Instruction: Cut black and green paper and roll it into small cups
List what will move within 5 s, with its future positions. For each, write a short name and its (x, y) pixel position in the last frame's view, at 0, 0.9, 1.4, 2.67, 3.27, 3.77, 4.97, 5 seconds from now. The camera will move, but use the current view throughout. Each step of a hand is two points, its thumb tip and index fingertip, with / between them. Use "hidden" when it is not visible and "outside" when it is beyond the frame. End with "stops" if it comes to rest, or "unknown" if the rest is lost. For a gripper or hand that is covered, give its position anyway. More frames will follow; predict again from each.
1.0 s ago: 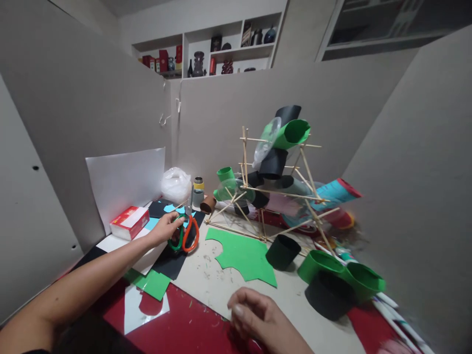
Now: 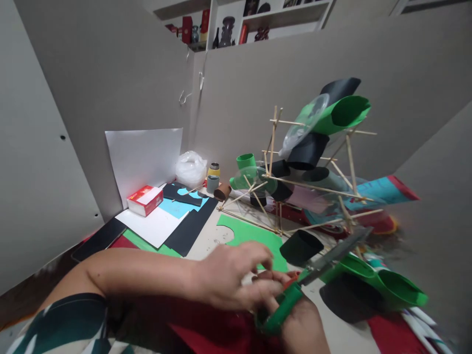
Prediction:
scissors with orange and green handles: (299, 280) (257, 264) (258, 265) (271, 273) stops
white paper sheet: (153, 223) (140, 214) (147, 210) (152, 219) (155, 220) (153, 217) (164, 211) (164, 210)
black paper sheet: (192, 227) (193, 219) (195, 206) (196, 213) stops
left hand: (280, 293)/(271, 273) (175, 218)/(184, 214) (177, 208)/(175, 209) (177, 212)/(175, 208) (178, 220)/(170, 218) (152, 248)/(153, 245) (147, 222)/(152, 222) (147, 221)/(152, 221)
right hand: (250, 283)/(253, 283) (263, 279)/(265, 267) (266, 278)/(269, 273) (182, 238)/(179, 244) (178, 242)/(180, 245) (180, 244)/(180, 248) (177, 245)/(178, 243) (176, 244)/(178, 241)

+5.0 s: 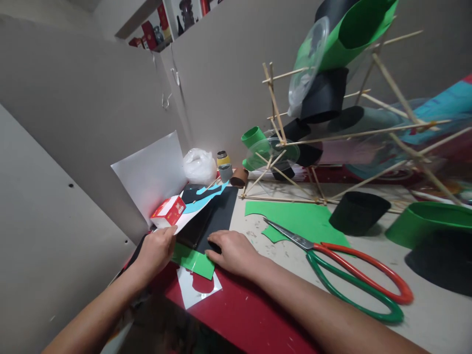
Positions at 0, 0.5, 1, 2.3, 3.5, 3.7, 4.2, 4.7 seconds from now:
white paper sheet: (184, 220) (166, 196) (185, 196) (217, 221) (288, 284) (290, 284) (281, 271) (278, 267)
left hand: (172, 236)/(177, 235) (150, 208)/(152, 219) (166, 229)/(172, 223) (193, 217)/(194, 211) (246, 232)/(253, 229) (249, 229)/(255, 222) (249, 242)/(257, 238) (249, 236)/(255, 233)
right hand: (208, 252)/(209, 247) (211, 248)/(208, 248) (210, 227)/(206, 232) (232, 213)/(225, 205) (332, 239)/(319, 232) (332, 242)/(316, 229) (327, 239)/(313, 231) (320, 244)/(305, 238)

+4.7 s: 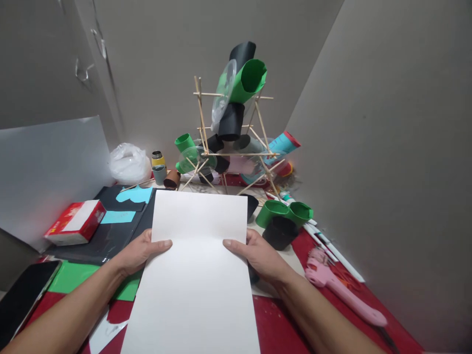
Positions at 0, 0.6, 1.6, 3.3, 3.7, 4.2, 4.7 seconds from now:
white paper sheet: (196, 270) (191, 283) (69, 190) (66, 176) (75, 182) (67, 182) (63, 188)
left hand: (174, 245)/(181, 238) (169, 245)/(176, 239) (64, 158)/(51, 147) (71, 156)/(72, 148) (81, 159)/(80, 151) (84, 166)/(85, 156) (85, 170)/(86, 158)
right hand: (224, 243)/(216, 238) (224, 245)/(215, 243) (212, 261)/(203, 263) (211, 276)/(200, 275) (212, 278)/(200, 279) (213, 288)/(202, 291) (214, 294)/(202, 296)

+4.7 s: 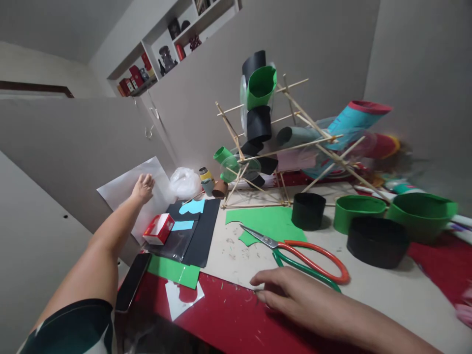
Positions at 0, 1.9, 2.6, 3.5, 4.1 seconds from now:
black paper sheet: (203, 232) (201, 234) (215, 229) (253, 278) (255, 278)
left hand: (159, 192)/(159, 184) (191, 218)/(183, 228) (222, 262)/(222, 275) (222, 242)/(227, 238) (226, 251)/(231, 243)
right hand: (261, 291)/(251, 293) (258, 295)/(248, 294) (247, 262)/(240, 252) (266, 245)/(267, 248) (270, 259)/(266, 250)

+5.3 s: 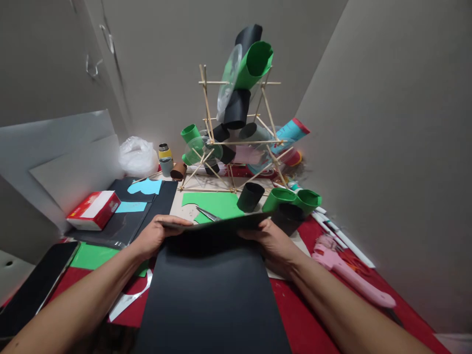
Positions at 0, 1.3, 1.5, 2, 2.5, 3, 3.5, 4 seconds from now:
black paper sheet: (210, 280) (222, 266) (222, 267) (215, 285) (215, 285) (220, 290) (210, 296) (214, 309)
left hand: (187, 231)/(187, 225) (190, 228)/(188, 236) (190, 231)/(190, 231) (183, 229)/(180, 232) (176, 209)/(181, 206) (230, 235)/(211, 246) (225, 240)/(206, 250) (230, 249)/(212, 259)
right hand: (236, 233)/(233, 227) (236, 229)/(231, 232) (236, 232)/(232, 230) (241, 240)/(240, 237) (240, 242)/(239, 244) (245, 246)/(238, 254) (256, 215)/(242, 208) (231, 252)/(243, 267)

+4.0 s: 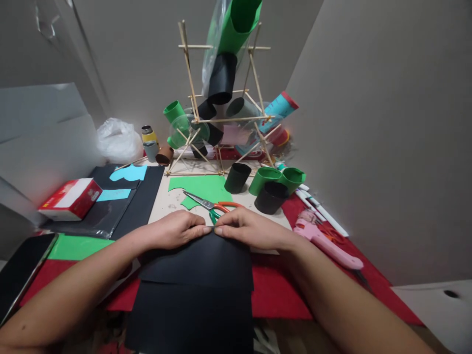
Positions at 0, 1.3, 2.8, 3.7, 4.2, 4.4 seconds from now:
black paper sheet: (195, 287) (186, 251) (200, 268) (183, 258) (206, 222) (215, 208)
left hand: (212, 229)/(195, 240) (181, 193)/(178, 200) (197, 211)/(192, 210) (176, 190)/(173, 191) (164, 180)/(164, 186) (171, 194)/(173, 192)
right hand: (213, 232)/(225, 245) (220, 219)/(234, 237) (209, 225)/(227, 237) (217, 219)/(233, 237) (242, 202)/(247, 206) unknown

